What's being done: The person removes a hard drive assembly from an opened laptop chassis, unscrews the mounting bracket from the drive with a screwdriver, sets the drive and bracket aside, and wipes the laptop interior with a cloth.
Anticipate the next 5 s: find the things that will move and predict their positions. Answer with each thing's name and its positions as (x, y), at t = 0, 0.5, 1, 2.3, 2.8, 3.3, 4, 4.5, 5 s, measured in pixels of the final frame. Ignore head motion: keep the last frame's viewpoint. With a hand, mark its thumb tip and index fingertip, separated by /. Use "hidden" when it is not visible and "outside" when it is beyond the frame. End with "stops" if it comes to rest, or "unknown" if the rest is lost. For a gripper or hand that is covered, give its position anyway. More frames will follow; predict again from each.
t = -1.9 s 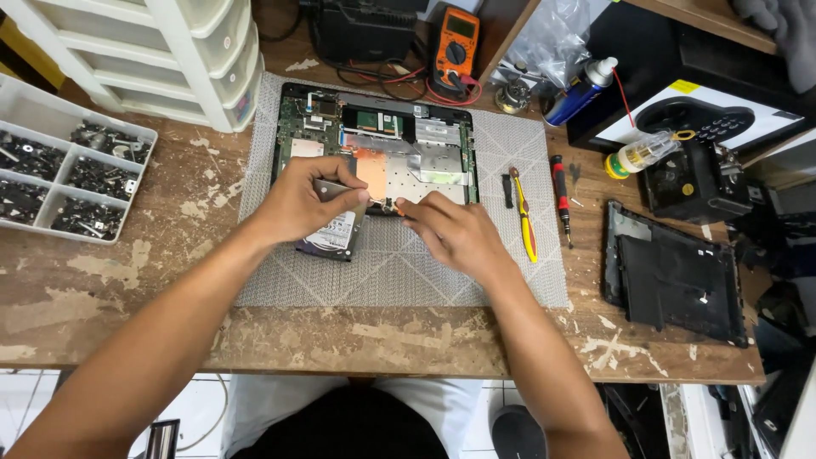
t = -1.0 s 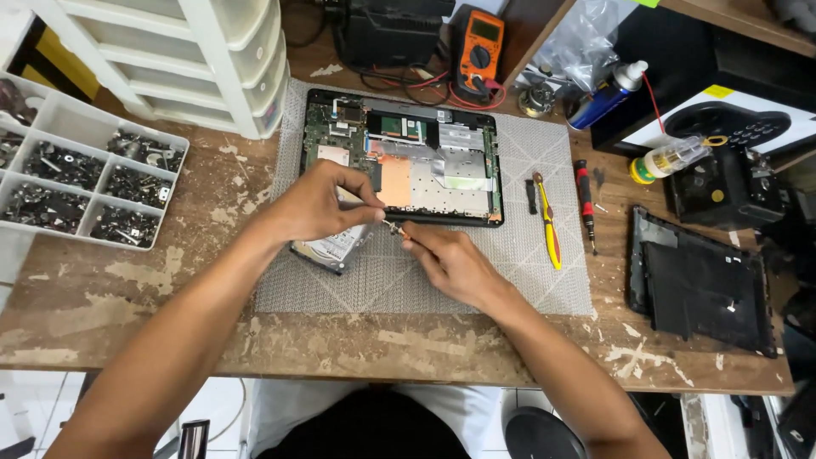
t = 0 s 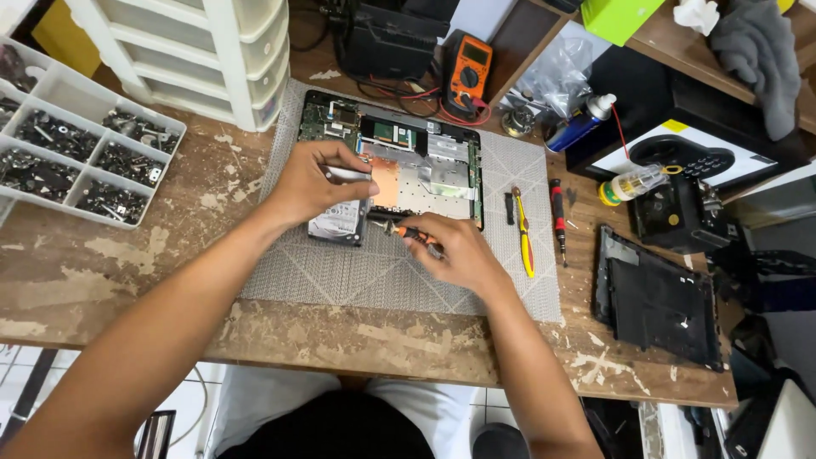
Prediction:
hard drive with metal mounting bracket: (340, 210) (336, 206) (335, 204) (336, 205) (334, 189) (347, 191) (378, 188) (393, 182) (392, 189)
orange and black screwdriver: (413, 235) (404, 241) (404, 242) (396, 246) (422, 238) (413, 251) (419, 262) stops
left hand: (375, 192)/(368, 170) (370, 183)/(362, 162) (368, 182)/(361, 161) (370, 190)/(357, 170) (359, 150)/(341, 142) (349, 143)/(346, 138) (342, 157)/(362, 145) (373, 184)/(371, 136) (388, 196)/(387, 136)
right hand: (410, 241)/(398, 228) (399, 248)/(389, 234) (397, 251)/(388, 235) (384, 250)/(371, 234) (412, 249)/(405, 237) (407, 253)/(400, 234) (400, 238)/(411, 215) (407, 222)/(431, 192) (409, 227)/(434, 173)

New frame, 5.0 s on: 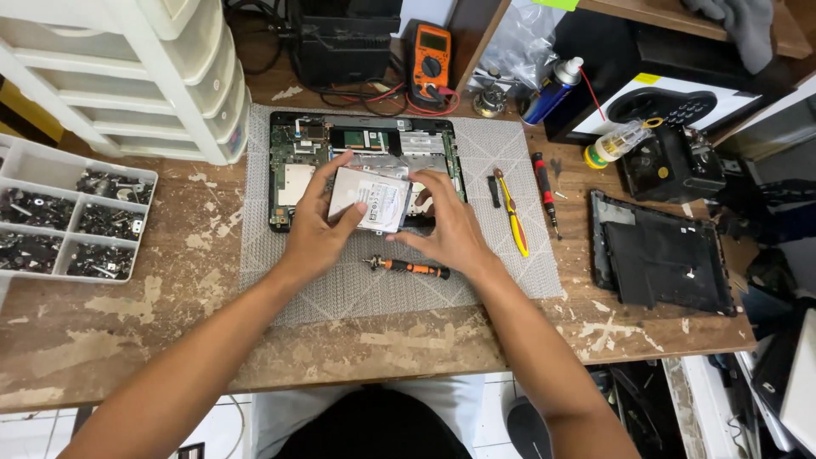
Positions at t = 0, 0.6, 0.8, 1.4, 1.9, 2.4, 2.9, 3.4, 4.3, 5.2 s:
hard drive with metal mounting bracket: (369, 200) (368, 204) (372, 199) (369, 208) (370, 222) (365, 220) (355, 228) (364, 236) stops
small flat black strip: (493, 191) (493, 191) (493, 191) (493, 191) (491, 189) (489, 188) (439, 191) (408, 225) stops
left hand: (364, 209)/(352, 150) (364, 211)/(354, 157) (376, 228)/(351, 149) (376, 223)/(356, 162) (377, 214)/(341, 193) (376, 227)/(364, 198) (346, 239)/(378, 213) (380, 241)/(385, 231) stops
right hand: (394, 232)/(407, 176) (392, 241)/(407, 178) (394, 233)/(409, 173) (391, 242)/(404, 181) (475, 190)/(488, 188) (494, 203)/(495, 184) (431, 199)/(428, 193) (396, 229)/(389, 224) stops

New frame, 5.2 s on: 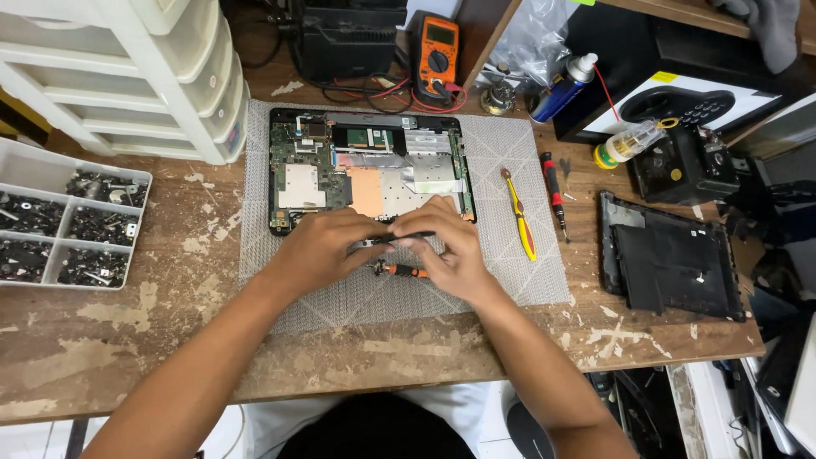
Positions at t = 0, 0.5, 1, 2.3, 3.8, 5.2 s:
small flat black strip: (413, 236) (439, 207) (422, 230) (435, 209) (395, 220) (394, 233)
left hand: (384, 249)/(390, 238) (367, 251)/(393, 228) (374, 255)/(393, 234) (373, 240)/(382, 226) (375, 241)/(387, 226) (377, 254)/(390, 237)
right hand: (400, 237)/(393, 235) (428, 211)/(423, 209) (414, 234)/(406, 229) (429, 217)/(415, 210) (398, 234)/(391, 232) (399, 249)/(389, 255)

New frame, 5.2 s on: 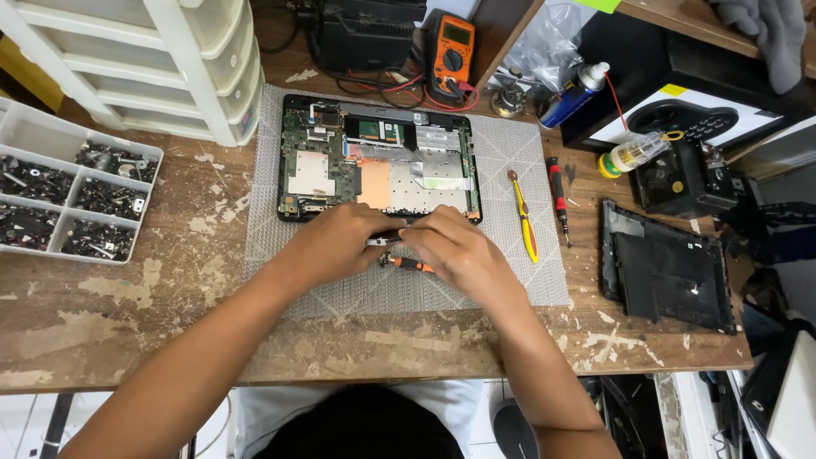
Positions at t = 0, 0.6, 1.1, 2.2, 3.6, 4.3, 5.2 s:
small flat black strip: (409, 223) (414, 223) (417, 222) hidden (454, 223) (449, 224) (445, 216)
left hand: (386, 246)/(399, 230) (385, 247)/(399, 231) (388, 244)/(399, 229) (392, 245)/(404, 231) (399, 248)/(417, 230) (391, 242)/(413, 222) (374, 252)/(410, 200)
right hand: (409, 241)/(399, 246) (412, 244)/(409, 254) (418, 234)/(416, 241) (411, 241)/(408, 248) (437, 224)/(434, 218) (438, 227)/(439, 223) (432, 218)/(426, 216)

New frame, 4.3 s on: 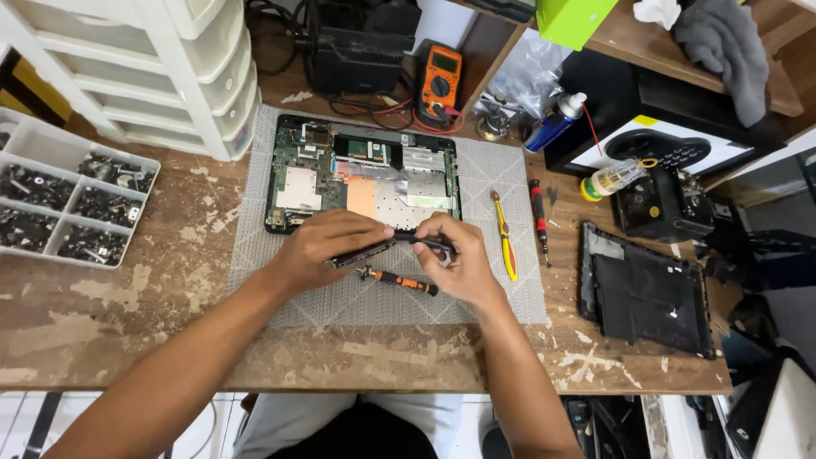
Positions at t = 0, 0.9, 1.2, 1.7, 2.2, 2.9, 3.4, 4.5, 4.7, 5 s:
small flat black strip: (426, 241) (422, 233) (416, 233) (400, 233) (402, 236) stops
left hand: (370, 257)/(389, 238) (354, 266)/(389, 217) (356, 263)/(393, 214) (361, 263)/(388, 223) (370, 265)/(394, 227) (354, 248)/(394, 233) (351, 242)/(393, 232) (364, 255)/(396, 239) stops
right hand: (415, 244)/(417, 240) (409, 235)/(403, 233) (410, 235)/(404, 234) (406, 234)/(394, 230) (409, 238)/(401, 240) (412, 247)/(410, 254) (409, 248)/(406, 257) (413, 242)/(407, 252) (413, 241)/(405, 245) (407, 239)/(398, 241)

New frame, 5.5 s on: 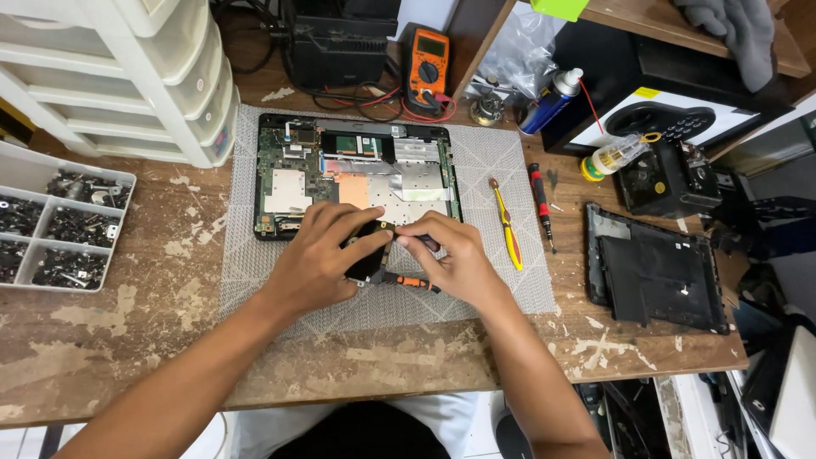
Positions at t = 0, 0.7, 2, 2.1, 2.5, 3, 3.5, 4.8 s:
left hand: (352, 259)/(393, 233) (362, 254)/(392, 234) (347, 251)/(383, 225) (348, 248)/(385, 224) (350, 239)/(386, 227) (354, 234)/(381, 229) stops

